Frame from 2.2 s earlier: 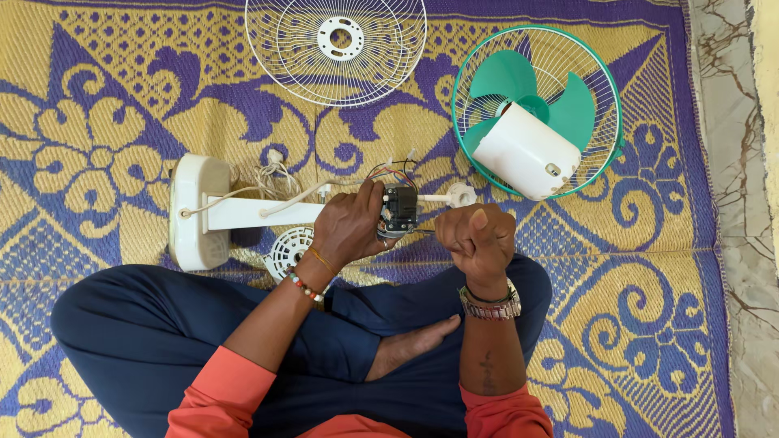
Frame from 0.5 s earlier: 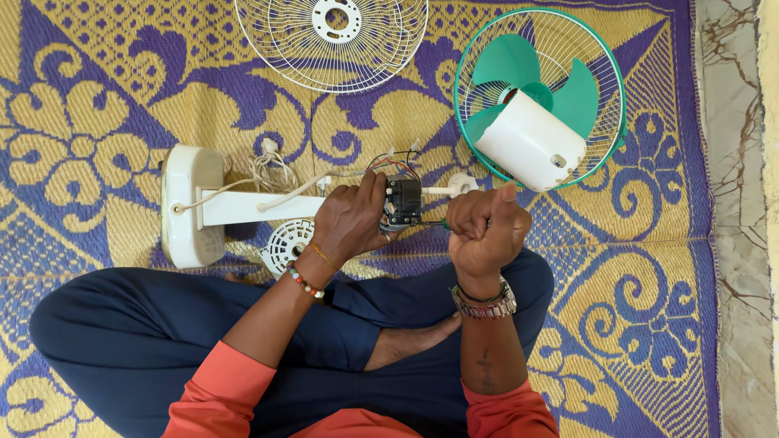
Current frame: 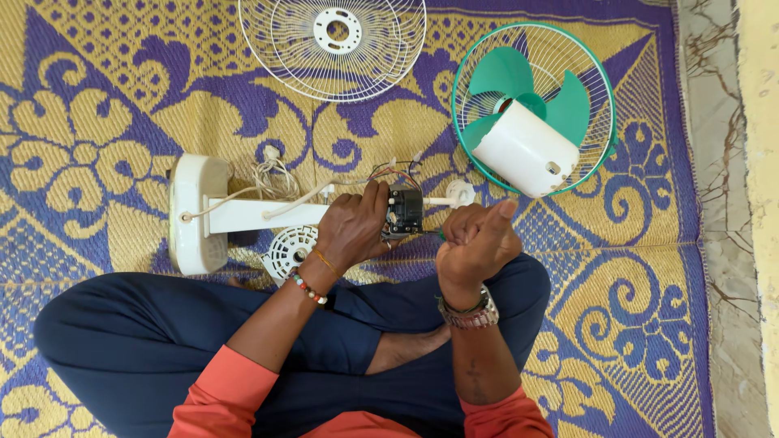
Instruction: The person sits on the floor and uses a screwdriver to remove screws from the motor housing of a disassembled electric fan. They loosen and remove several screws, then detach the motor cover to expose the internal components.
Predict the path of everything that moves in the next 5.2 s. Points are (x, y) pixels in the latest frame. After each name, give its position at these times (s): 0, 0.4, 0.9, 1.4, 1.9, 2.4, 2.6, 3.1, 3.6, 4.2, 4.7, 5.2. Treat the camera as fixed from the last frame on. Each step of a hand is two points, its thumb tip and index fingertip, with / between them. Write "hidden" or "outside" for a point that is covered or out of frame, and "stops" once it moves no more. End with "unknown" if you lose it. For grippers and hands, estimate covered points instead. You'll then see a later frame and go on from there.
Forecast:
green-handled screwdriver: (446, 234) (455, 242) (478, 281) (438, 247) (423, 261) (421, 250) (413, 250) (407, 239) (405, 247) (405, 236) (415, 225) (428, 234)
white fan stand with motor: (296, 214) (295, 207) (296, 204) (303, 202) (304, 202) (305, 201) (305, 201) (302, 201) (302, 202) (302, 202) stops
right hand: (513, 207)/(475, 238) (540, 209)/(493, 237) (563, 284)/(517, 303) (429, 238)/(436, 227) (423, 258)/(455, 245) (410, 243)/(450, 227) (415, 243)/(447, 223) (406, 233)/(427, 210) (400, 236)/(428, 219) (393, 243)/(387, 233) (412, 197)/(415, 231) (451, 213)/(445, 244)

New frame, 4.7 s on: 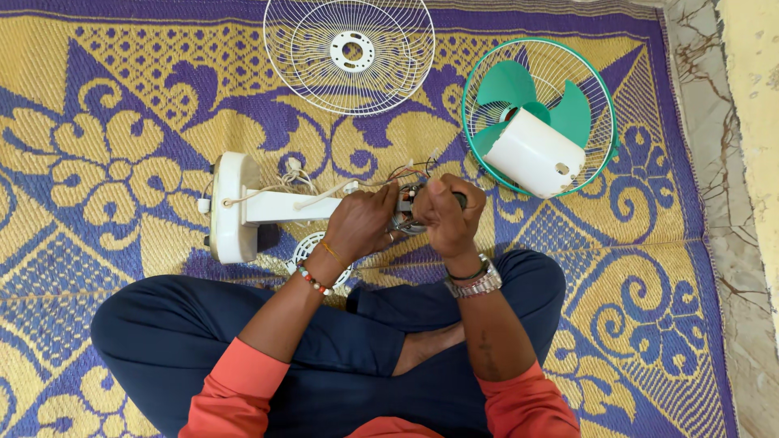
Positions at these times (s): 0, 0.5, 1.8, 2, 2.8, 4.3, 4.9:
green-handled screwdriver: (438, 207) (450, 215) (442, 211) (437, 209) (436, 204) (466, 258) (451, 222)
right hand: (435, 180)/(438, 214) (470, 193)/(465, 225) (458, 190)/(458, 221) (441, 186)/(446, 219) (454, 170)/(453, 203) (517, 241)/(500, 270) (442, 222)/(452, 202)

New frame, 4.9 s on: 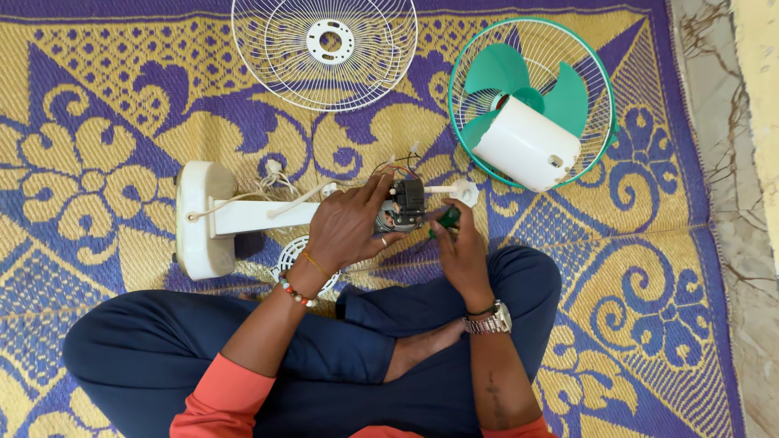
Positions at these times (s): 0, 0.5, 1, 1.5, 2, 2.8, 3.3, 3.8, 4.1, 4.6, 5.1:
green-handled screwdriver: (444, 221) (486, 229) (442, 213) (454, 196) (461, 204) (452, 201) (446, 200) (445, 207) (437, 204) (430, 201) (431, 205)
left hand: (403, 239)/(387, 165) (403, 241)/(391, 175) (403, 241)/(391, 176) (405, 242)/(389, 176) (405, 235)/(391, 176) (402, 238)/(389, 174) (403, 238)/(390, 173) (403, 238)/(390, 172) (401, 239)/(389, 174) (402, 238)/(391, 177) (399, 235)/(391, 185)
right hand: (435, 222)/(445, 201) (500, 235)/(543, 207) (450, 219)/(481, 172) (467, 200)/(476, 144) (475, 212)/(495, 181) (467, 214)/(484, 189) (462, 213)/(484, 175) (452, 221)/(469, 193) (433, 217)/(459, 183) (428, 214)/(458, 188) (441, 204)/(453, 181)

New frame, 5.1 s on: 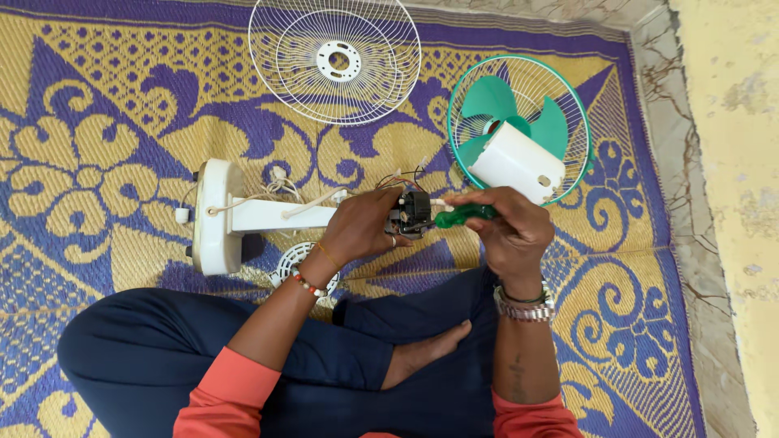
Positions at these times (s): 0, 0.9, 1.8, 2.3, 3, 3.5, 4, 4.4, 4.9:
green-handled screwdriver: (450, 218) (452, 207) (462, 218) (468, 225) (463, 222) (464, 227) (468, 228) (469, 225) (462, 219)
left hand: (408, 248)/(401, 199) (406, 244)/(401, 190) (413, 242)/(408, 181) (412, 243)/(408, 183) (410, 230)/(409, 177) (410, 232)/(413, 180) (412, 240)/(405, 180) stops
right hand: (460, 217)/(472, 196) (457, 196)/(475, 174) (458, 224)/(472, 207) (460, 225)/(485, 210) (442, 233)/(478, 208) (431, 239)/(475, 220) (451, 237)/(485, 219) (456, 229)/(486, 211) (468, 214)/(479, 201)

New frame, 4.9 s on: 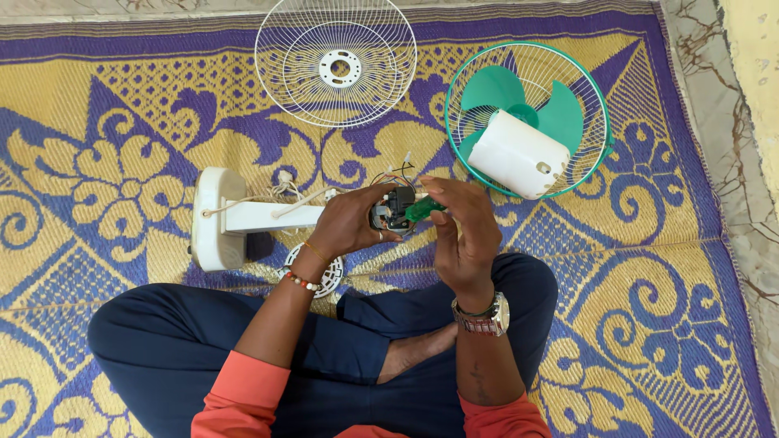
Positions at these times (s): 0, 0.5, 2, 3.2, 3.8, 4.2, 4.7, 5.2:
green-handled screwdriver: (419, 211) (412, 216) (412, 219) (428, 226) (400, 264) (429, 258) (463, 237) (433, 223)
right hand: (426, 206)/(433, 191) (403, 227)/(428, 200) (403, 220)/(422, 202) (423, 224)/(439, 192) (400, 265)/(409, 255) (428, 253)/(436, 244) (465, 222)/(512, 206) (429, 214)/(460, 187)

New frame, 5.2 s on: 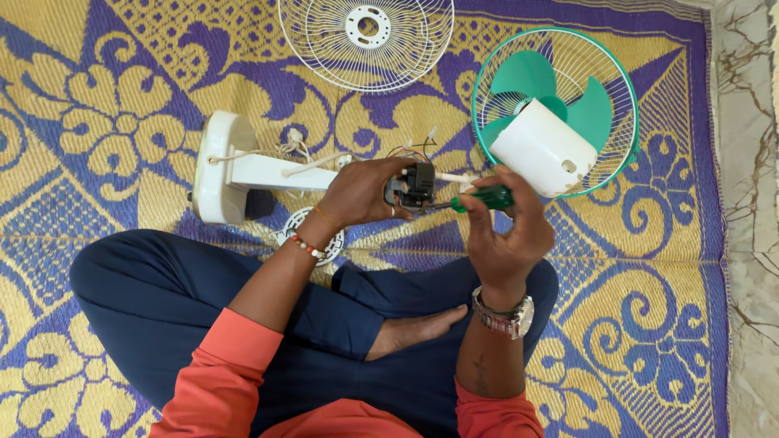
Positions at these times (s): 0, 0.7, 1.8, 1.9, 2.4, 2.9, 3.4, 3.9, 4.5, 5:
right hand: (462, 193)/(502, 169) (460, 190)/(494, 168) (455, 195)/(485, 171) (452, 195)/(484, 172) (452, 189)/(491, 168) (479, 188)/(500, 173) (457, 193)/(480, 174) (484, 194)/(472, 192) (492, 166)/(483, 203) (498, 171)/(481, 195)

